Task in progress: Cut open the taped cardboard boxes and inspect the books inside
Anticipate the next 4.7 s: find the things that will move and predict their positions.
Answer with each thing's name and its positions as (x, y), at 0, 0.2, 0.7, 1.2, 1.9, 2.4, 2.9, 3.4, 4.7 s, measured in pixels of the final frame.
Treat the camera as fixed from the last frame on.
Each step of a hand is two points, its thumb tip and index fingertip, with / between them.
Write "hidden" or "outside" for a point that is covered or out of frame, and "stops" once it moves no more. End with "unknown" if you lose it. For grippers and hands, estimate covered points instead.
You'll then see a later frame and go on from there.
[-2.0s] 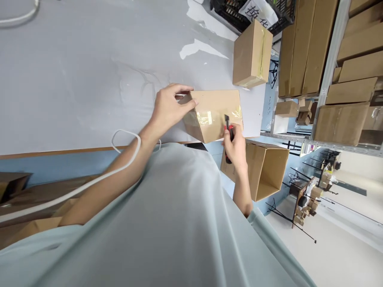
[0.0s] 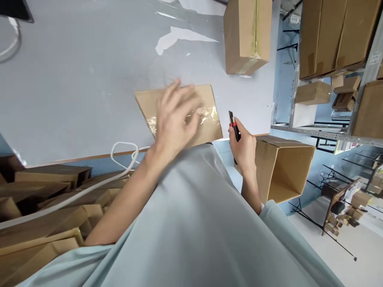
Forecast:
long taped cardboard box: (178, 117) (180, 116) (177, 114) (174, 117) (175, 116) (142, 125) (162, 115) (154, 113) (155, 113)
red and black utility knife: (235, 130) (229, 125) (219, 119) (219, 120) (221, 126) (220, 124) (218, 119) (162, 116) (202, 112)
left hand: (197, 108)/(200, 98) (215, 112)/(215, 111) (213, 115)/(216, 106) (213, 110)/(215, 111) (211, 112)/(216, 110) (157, 127)/(159, 114) (105, 126)/(117, 111) (132, 127)/(130, 108) (127, 126)/(130, 107)
right hand: (232, 127)/(231, 118) (225, 125)/(223, 112) (217, 121)/(216, 110) (215, 122)/(218, 112) (222, 133)/(220, 131) (216, 113)/(216, 117) (212, 109)/(215, 116) (158, 118)/(155, 110) (193, 115)/(192, 115)

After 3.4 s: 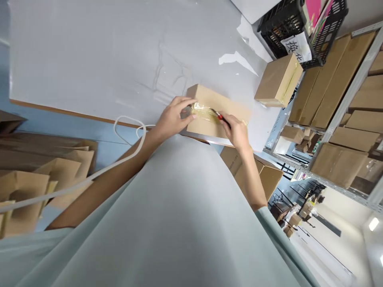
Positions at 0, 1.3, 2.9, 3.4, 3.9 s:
long taped cardboard box: (217, 114) (217, 114) (214, 114) (231, 121) (235, 122)
red and black utility knife: (223, 119) (245, 126) (242, 131) (255, 131) (261, 137)
left hand: (197, 117)/(199, 102) (198, 116)/(196, 100) (188, 101)/(173, 91) (209, 117)/(207, 105) (224, 110)/(226, 100)
right hand: (223, 120)/(217, 112) (240, 126)/(233, 123) (244, 126)/(238, 128) (256, 133)/(254, 128) (261, 135)/(260, 129)

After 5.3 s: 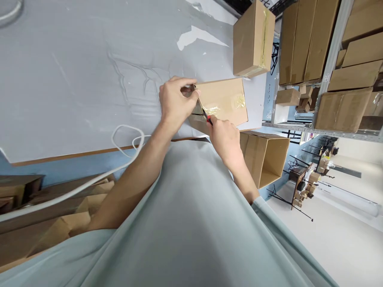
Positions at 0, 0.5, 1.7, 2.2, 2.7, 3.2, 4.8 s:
long taped cardboard box: (219, 105) (223, 104) (212, 100) (213, 102) (215, 102) (215, 100) (209, 95)
red and black utility knife: (208, 119) (207, 124) (239, 106) (237, 101) (240, 109) (248, 119) (240, 117)
left hand: (198, 93)/(198, 83) (203, 93)/(202, 84) (243, 98)/(238, 90) (242, 100)/(239, 91) (242, 101)/(240, 93) (244, 99)/(236, 88) (168, 85)/(169, 86)
right hand: (209, 122)/(208, 122) (213, 128)/(210, 130) (244, 106)/(238, 98) (242, 105)/(239, 104) (243, 110)/(238, 112) (254, 117)/(248, 116) (241, 99)/(236, 96)

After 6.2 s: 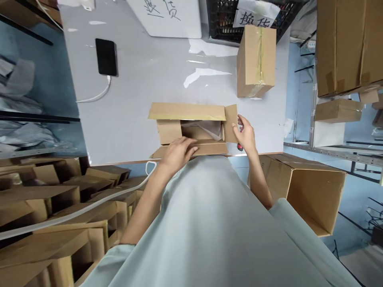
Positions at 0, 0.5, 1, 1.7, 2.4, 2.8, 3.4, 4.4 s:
long taped cardboard box: (194, 129) (193, 126) (194, 130) (185, 130) stops
left hand: (196, 148)/(197, 144) (222, 134)/(221, 133) unknown
right hand: (233, 124)/(235, 114) (232, 130)/(231, 128) (232, 130)/(230, 133) (206, 132)/(207, 123) unknown

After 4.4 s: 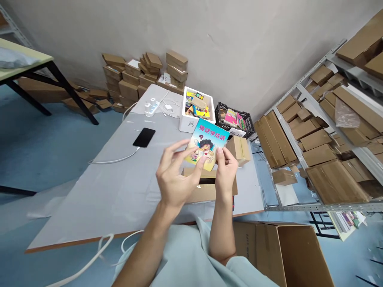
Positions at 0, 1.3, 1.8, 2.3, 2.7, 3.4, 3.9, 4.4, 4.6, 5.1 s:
small blue and yellow children's book: (206, 145) (205, 156) (204, 154) (203, 151) (202, 148) (203, 149) (204, 152) (202, 152) (202, 152) (206, 149)
left hand: (204, 156)/(201, 148) (210, 149)/(205, 153) (208, 147)/(198, 153) (205, 146)/(197, 146) (216, 148)/(210, 145) (210, 146)/(206, 149) (195, 146)/(191, 150) (196, 145)/(191, 151) (195, 144)/(190, 151) (209, 146)/(206, 143)
right hand: (218, 146)/(210, 157) (233, 150)/(228, 148) (236, 149)/(232, 147) (229, 149)/(230, 140) (213, 152)/(210, 147) (214, 151)/(212, 146) (228, 148)/(223, 148) (224, 150)/(219, 148) (225, 150)/(220, 147) (218, 149)/(214, 146)

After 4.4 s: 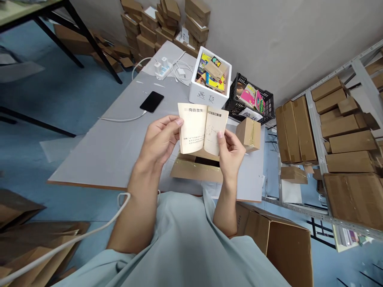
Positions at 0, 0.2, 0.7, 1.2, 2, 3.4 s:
small blue and yellow children's book: (203, 129) (202, 129) (209, 127) (225, 134) (179, 118) (217, 86)
left hand: (185, 119)/(178, 125) (182, 117)/(177, 124) (201, 123)/(201, 118) (227, 148)/(237, 147) unknown
right hand: (219, 132)/(215, 128) (221, 132)/(217, 128) (216, 130)/(215, 125) (214, 135)/(212, 130) (189, 130)/(181, 122) (231, 170)/(227, 172)

